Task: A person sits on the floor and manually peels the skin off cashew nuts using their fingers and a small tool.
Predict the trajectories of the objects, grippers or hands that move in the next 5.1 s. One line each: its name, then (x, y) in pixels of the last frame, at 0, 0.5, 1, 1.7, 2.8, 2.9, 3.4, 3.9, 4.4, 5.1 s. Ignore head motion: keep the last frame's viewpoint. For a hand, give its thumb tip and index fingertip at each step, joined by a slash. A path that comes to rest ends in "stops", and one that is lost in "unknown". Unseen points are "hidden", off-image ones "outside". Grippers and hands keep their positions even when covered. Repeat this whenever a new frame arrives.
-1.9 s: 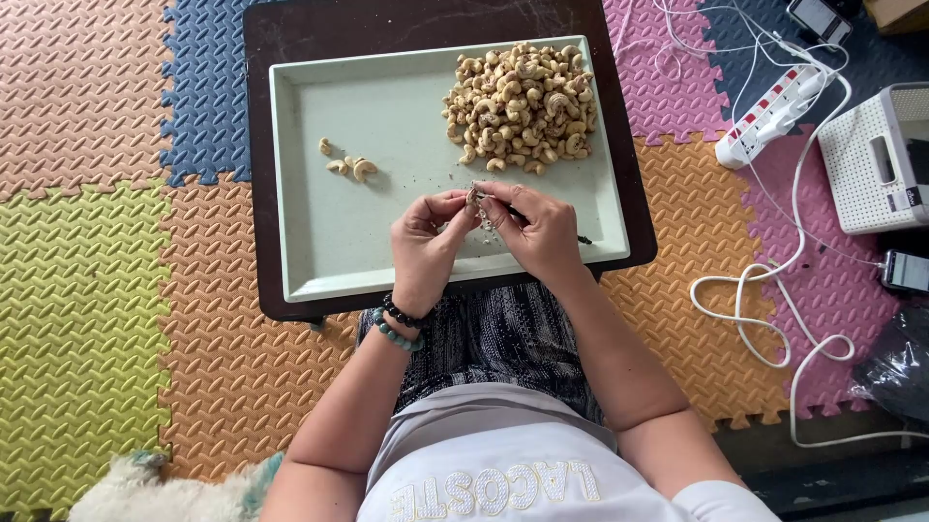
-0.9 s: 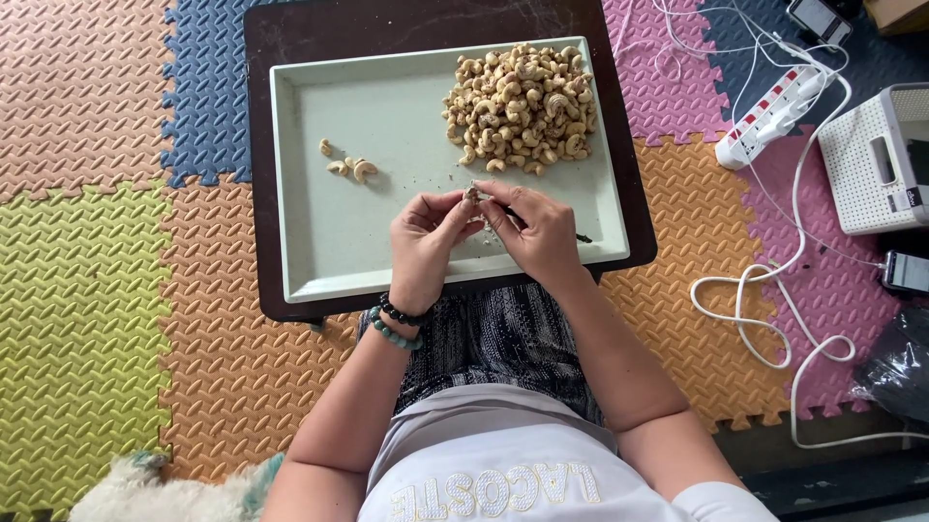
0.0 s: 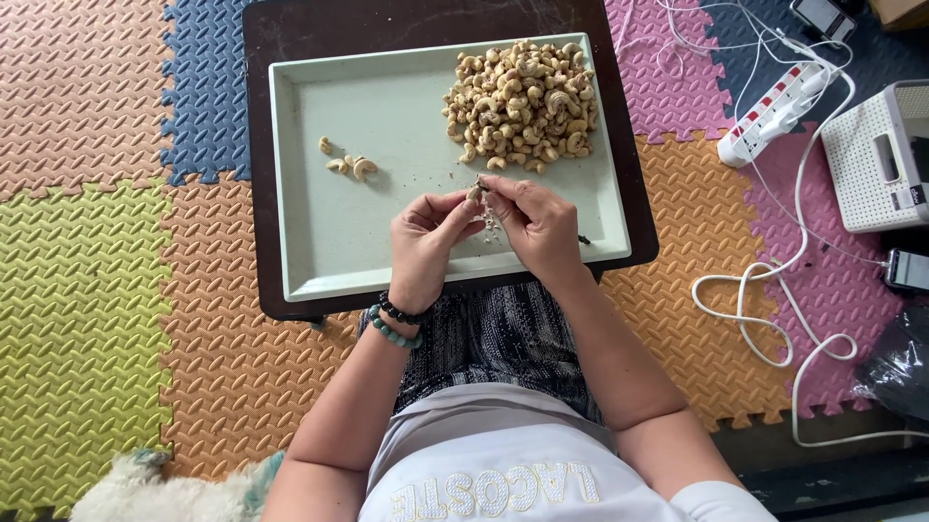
left hand: (473, 205)/(469, 202) (466, 198)/(462, 185) (475, 206)/(464, 195) (477, 208)/(468, 197) (475, 209)/(461, 180) stops

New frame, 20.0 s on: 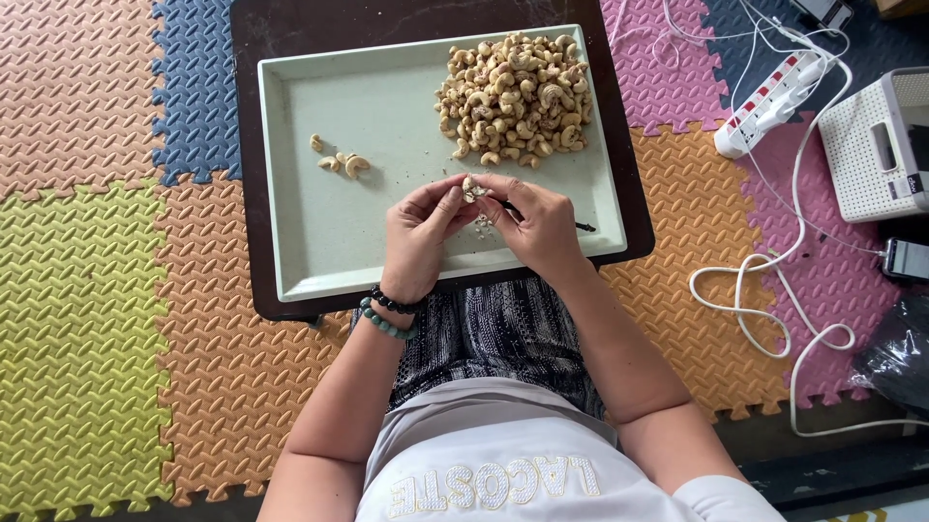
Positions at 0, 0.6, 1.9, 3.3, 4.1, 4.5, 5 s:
left hand: (454, 189)/(461, 176) (465, 198)/(466, 180) (464, 197)/(459, 171) (473, 202)/(457, 187) stops

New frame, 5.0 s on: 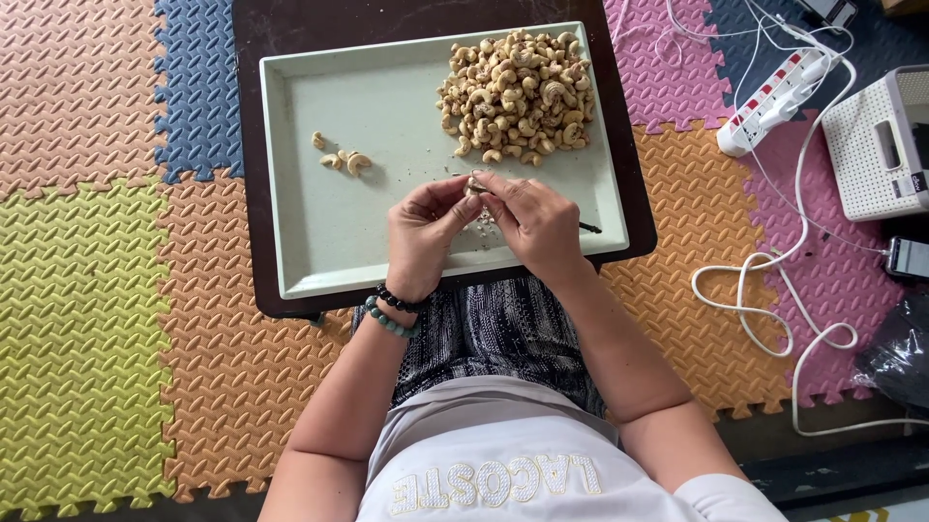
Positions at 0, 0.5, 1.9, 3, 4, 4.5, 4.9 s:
left hand: (475, 199)/(467, 178) (476, 198)/(466, 175) (475, 197)/(466, 174) (452, 181)/(450, 173) stops

